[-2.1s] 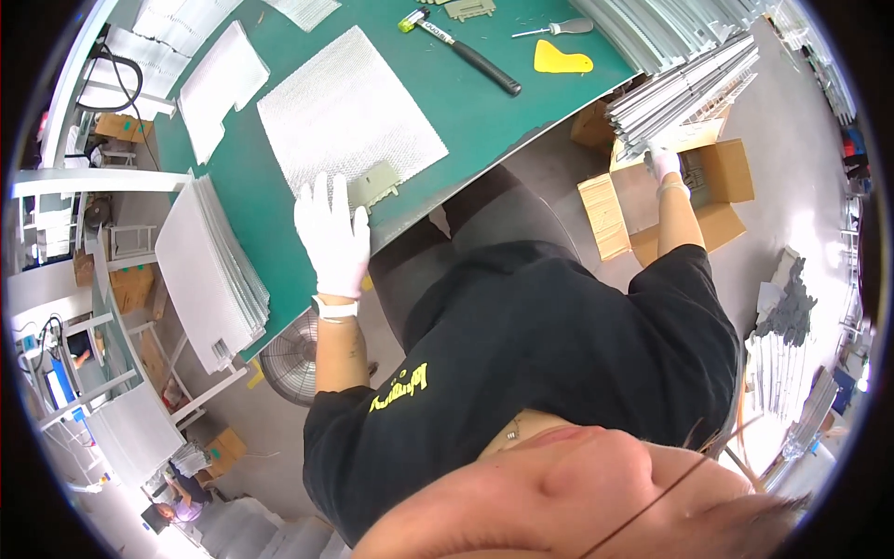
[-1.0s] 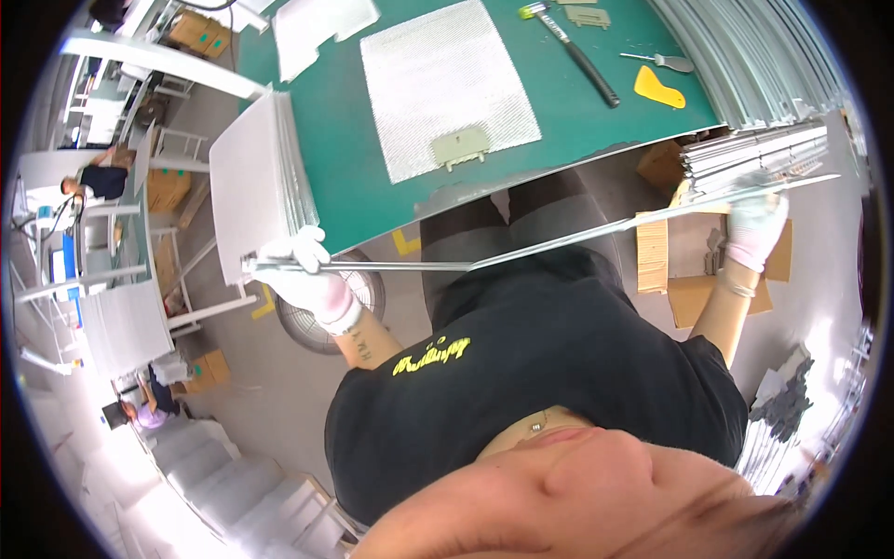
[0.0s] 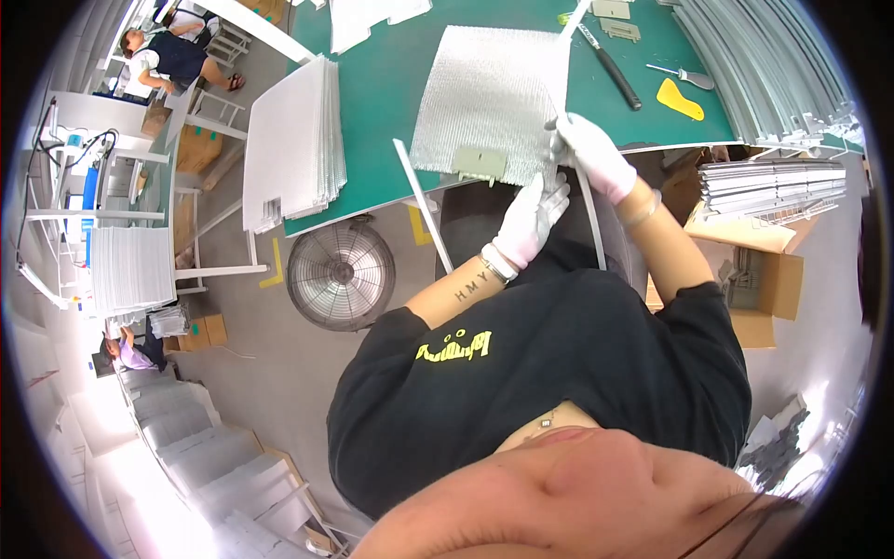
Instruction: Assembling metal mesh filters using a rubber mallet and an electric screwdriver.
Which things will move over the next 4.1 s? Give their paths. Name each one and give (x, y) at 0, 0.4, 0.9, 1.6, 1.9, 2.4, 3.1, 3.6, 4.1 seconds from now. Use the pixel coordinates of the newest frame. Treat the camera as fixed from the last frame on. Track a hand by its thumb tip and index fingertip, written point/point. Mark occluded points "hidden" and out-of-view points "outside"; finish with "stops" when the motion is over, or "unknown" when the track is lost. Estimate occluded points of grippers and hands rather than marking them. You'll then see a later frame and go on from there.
silver mesh filter panel with latch plate: (492, 101) (487, 65) (484, 59) (478, 70) (484, 65) (498, 59) (399, 44) outside outside
folding aluminum frame strip: (592, 217) (591, 222) (596, 224) (611, 221) (611, 212) (613, 209) (585, 211) (490, 191) (496, 166)
left hand: (533, 177)/(551, 174) (545, 99)/(557, 93) (541, 87)/(556, 85) (558, 105)/(569, 100) (456, 137)/(458, 120) (434, 126)/(425, 104) (318, 215)/(324, 177) (292, 152)/(262, 128) (339, 97)/(313, 81)
right hand: (559, 118)/(551, 119) (581, 149)/(575, 124) (583, 149)/(574, 126) (567, 108)/(569, 86) (557, 99)/(554, 100) (579, 98)/(574, 97) (552, 122)/(539, 100) (563, 25)/outside outside

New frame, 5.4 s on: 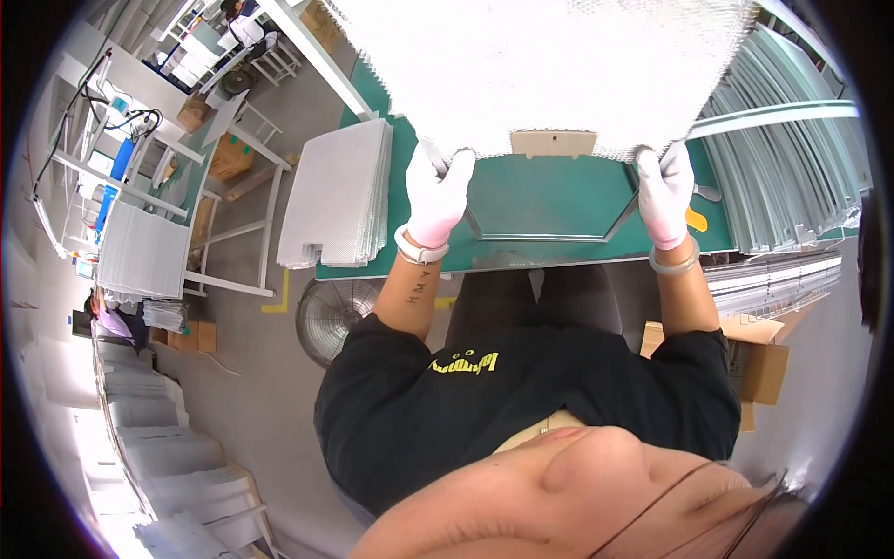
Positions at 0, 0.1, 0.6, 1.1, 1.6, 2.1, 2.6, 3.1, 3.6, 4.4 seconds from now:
silver mesh filter panel with latch plate: (545, 49) (538, 68) (555, 131) (546, 175) (564, 289) (562, 288) (530, 169) (554, 229) (569, 162) (573, 167)
folding aluminum frame strip: (542, 239) (542, 237) (545, 232) (543, 231) (535, 215) (540, 216) (542, 222) (540, 194) (563, 189) (563, 204)
left hand: (463, 154)/(456, 148) (474, 167)/(468, 155) (458, 151)/(456, 140) (451, 181)/(439, 149) (460, 324)/(513, 305) (469, 277)/(511, 268) (449, 138)/(439, 124) (458, 260)/(466, 233) (484, 157)/(479, 138) (498, 144)/(498, 127)
right hand: (643, 149)/(644, 140) (625, 166)/(627, 152) (648, 143)/(648, 134) (654, 164)/(655, 140) (686, 315)/(673, 305) (676, 299)/(680, 297) (573, 220)/(614, 177) (682, 216)/(675, 209) (678, 154)/(754, 128) (670, 138)/(638, 115)

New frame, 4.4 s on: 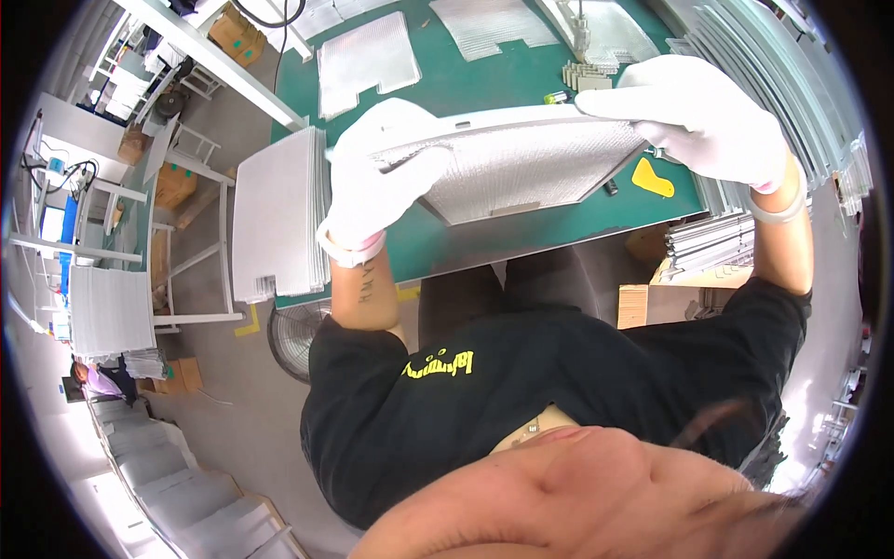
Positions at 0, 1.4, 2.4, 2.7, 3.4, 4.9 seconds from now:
silver mesh filter panel with latch plate: (524, 168) (488, 167) (496, 187) (495, 193) (466, 177) (404, 157)
folding aluminum frame strip: (517, 212) (490, 228) (500, 225) (500, 227) (307, 172) (400, 122)
black-handled rubber mallet: (609, 184) (609, 184) (609, 184) (609, 184) (580, 132) (750, 147)
left hand: (433, 151)/(430, 132) (398, 123)/(374, 104) (410, 138)/(392, 119) (417, 138)/(398, 119) (516, 136)/(547, 108) (562, 145)/(540, 111)
right hand: (636, 121)/(597, 99) (538, 107)/(485, 91) (451, 132)/(429, 111) (460, 138)/(428, 112) (585, 154)/(589, 129) (706, 174)/(694, 117)

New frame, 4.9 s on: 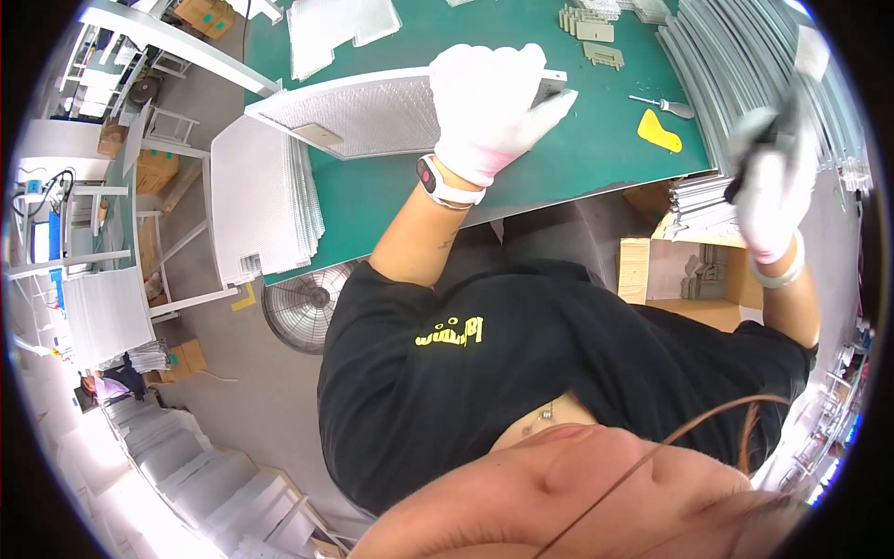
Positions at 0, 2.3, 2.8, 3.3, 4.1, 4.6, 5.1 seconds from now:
black-handled rubber mallet: (782, 119) (599, 123) stops
electric screwdriver with screw feeder: hidden hidden hidden (489, 10) outside (455, 21) (420, 15)
left hand: (564, 94)/(539, 56) (551, 76)/(540, 58) (561, 82)/(537, 78) (561, 84)/(554, 81) (551, 93)/(555, 89) (566, 92)/(559, 77) (543, 93)/(538, 79)

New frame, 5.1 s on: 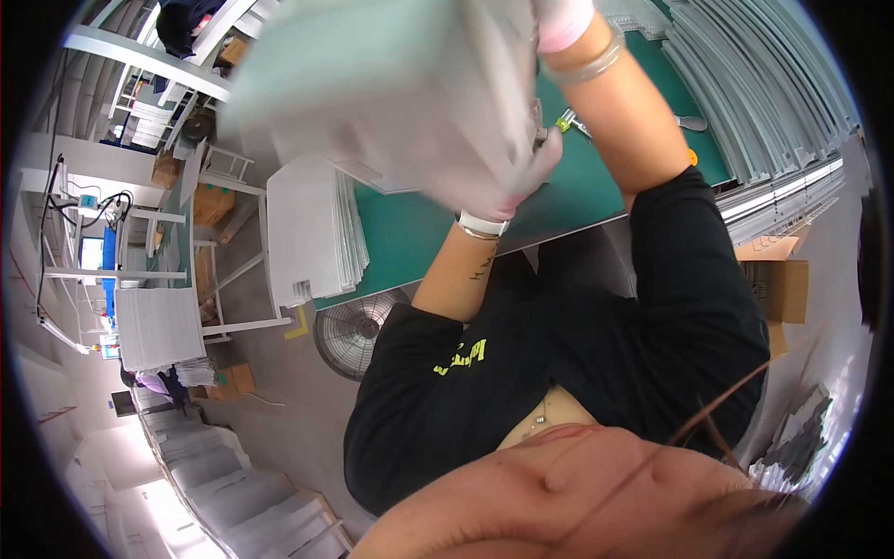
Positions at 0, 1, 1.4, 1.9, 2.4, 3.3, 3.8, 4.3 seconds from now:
silver mesh filter panel with latch plate: hidden (491, 232) (564, 261) (577, 279) (595, 284) (588, 276) (522, 242) hidden
folding aluminum frame strip: hidden (426, 164) (548, 209) (561, 255) (578, 261) (569, 241) (519, 189) hidden
electric screwdriver with screw feeder: (419, 77) (514, 52) (524, 65) (540, 120) (533, 149) (546, 98) (581, 40) hidden
notched metal mesh sheet: (303, 233) (303, 233) (303, 233) (303, 233) (303, 233) (303, 233) (303, 233) (306, 214)
left hand: (546, 128)/(538, 116) (417, 194)/(402, 183) (525, 223)/(525, 211) (548, 264)/(541, 239) (573, 272)/(566, 246) (564, 255)/(562, 219) (519, 207)/(512, 171) (347, 258)/(309, 255)

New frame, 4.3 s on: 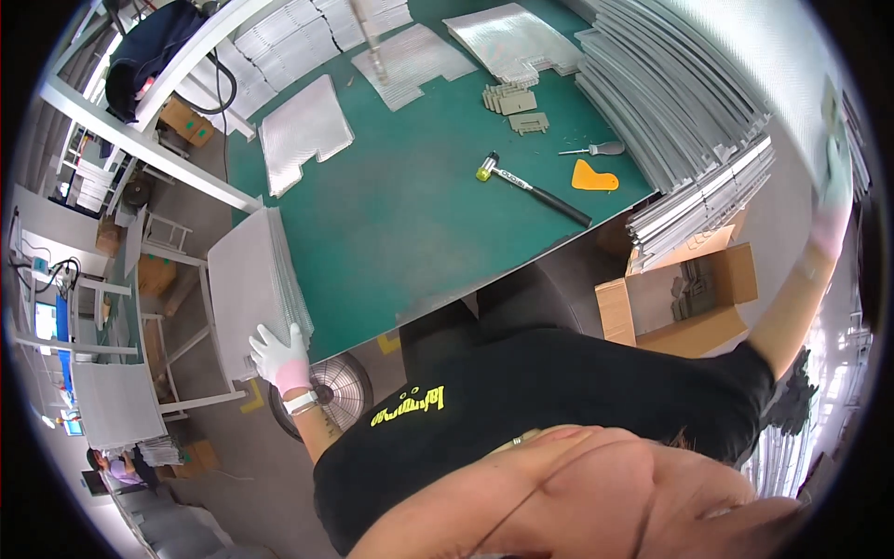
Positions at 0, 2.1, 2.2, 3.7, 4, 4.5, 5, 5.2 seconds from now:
notched metal mesh sheet: (249, 286) (425, 240) (419, 242) (427, 237) (428, 238) (429, 229) stops
notched metal mesh sheet: (302, 131) (318, 126) (297, 138) (423, 233) (425, 234) (427, 226) stops
left hand: (292, 327)/(256, 327) (293, 150)/(274, 148) (228, 151)/(232, 149) (395, 295)/(369, 286) (396, 296)/(370, 286) (395, 299)/(374, 270) (391, 274)/(360, 246) (383, 270)/(345, 246)
right hand: (832, 133)/(827, 104) (454, 216)/(429, 197) (443, 215)/(416, 199) (481, 244)/(474, 217) (483, 245)/(476, 219) (474, 226)/(468, 210) (404, 97)/(420, 89) (386, 81)/(409, 62)

